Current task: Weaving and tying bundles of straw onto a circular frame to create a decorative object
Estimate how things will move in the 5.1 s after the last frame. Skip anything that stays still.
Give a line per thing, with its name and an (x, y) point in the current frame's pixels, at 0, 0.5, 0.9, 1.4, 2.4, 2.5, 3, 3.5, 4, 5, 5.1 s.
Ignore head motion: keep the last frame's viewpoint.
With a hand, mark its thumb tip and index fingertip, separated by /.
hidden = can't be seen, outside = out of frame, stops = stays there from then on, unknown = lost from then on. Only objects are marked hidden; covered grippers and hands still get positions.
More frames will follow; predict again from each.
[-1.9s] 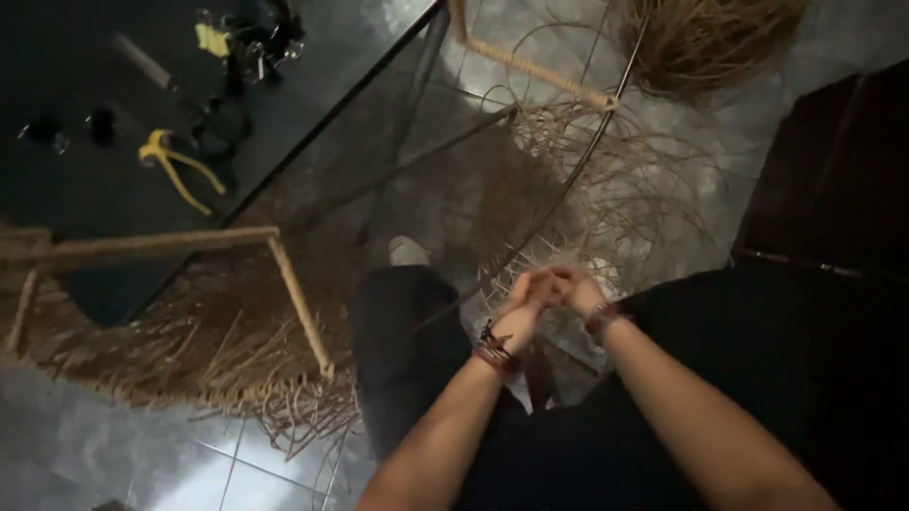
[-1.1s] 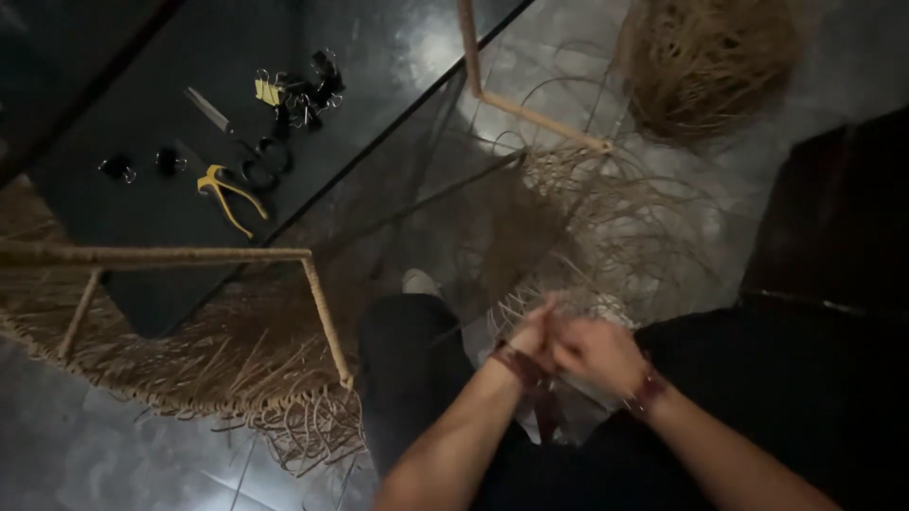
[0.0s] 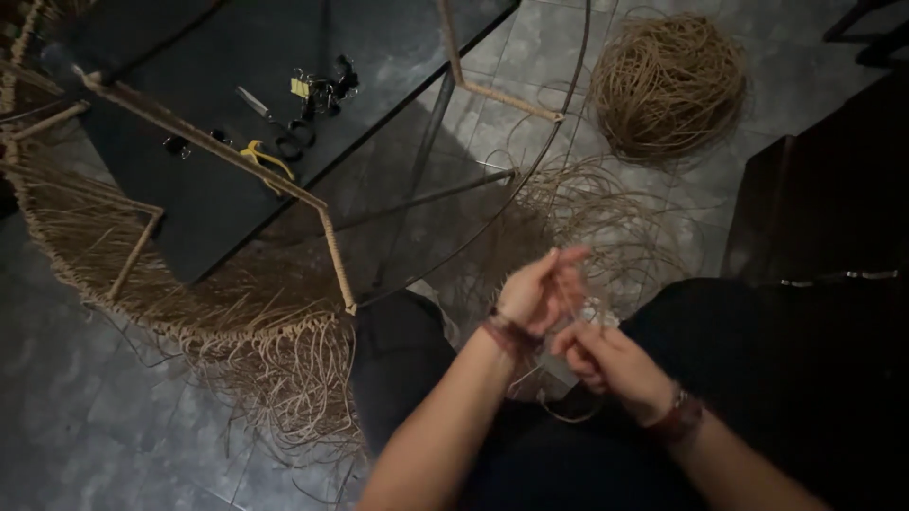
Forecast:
thin straw strands: (575, 326) (573, 329) (584, 343) (562, 312) (593, 326) (572, 327) (578, 319) (532, 328) (515, 371) (521, 349) (518, 338)
left hand: (548, 249)/(583, 259) (550, 368)/(555, 342) (578, 349)/(560, 355) (562, 287)/(577, 303) (564, 342)/(579, 333) (562, 277)/(589, 263) (571, 348)/(561, 348) (506, 287)/(510, 278) (505, 353)/(528, 302) (503, 366)/(498, 345) (473, 371)/(470, 371)
right hand: (579, 318)/(562, 340) (606, 268)/(589, 287) (608, 273)/(566, 268) (586, 321)/(557, 323) (613, 303)/(607, 325) (589, 342)/(579, 362) (607, 255)/(592, 278) (557, 320)/(536, 335) (520, 383)/(536, 410) (535, 357)/(539, 355) (559, 338)/(570, 336)

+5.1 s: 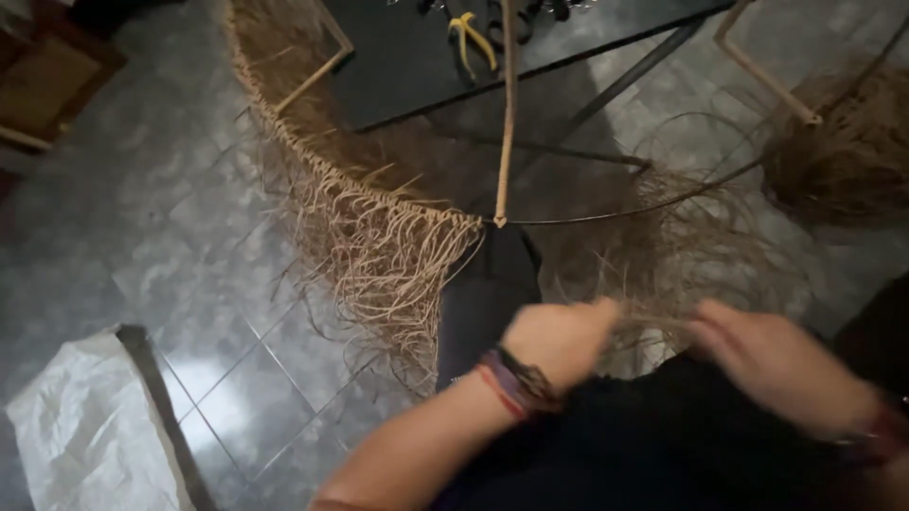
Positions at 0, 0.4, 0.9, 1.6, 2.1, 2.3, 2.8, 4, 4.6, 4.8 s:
thin straw strands: (656, 319) (601, 326) (594, 305) (595, 338) (595, 327) (590, 334) (549, 310) (506, 245) (510, 256) (519, 251)
left hand: (604, 329)/(598, 328) (531, 355)/(515, 274) (505, 340)/(485, 313) (593, 360)/(578, 292) (585, 356)/(563, 300) (581, 343)/(565, 347) (511, 317)/(507, 333) (523, 251)/(496, 229) (510, 290)/(510, 294) (500, 214)/(497, 224)
right hand: (693, 339)/(701, 343) (679, 334)/(681, 330) (686, 317)/(686, 325) (590, 342)/(608, 339) (611, 334)/(621, 334) (606, 343)/(621, 340) (611, 322)/(610, 323) (497, 205)/(502, 208) (519, 284)/(508, 273) (522, 265)/(522, 251)

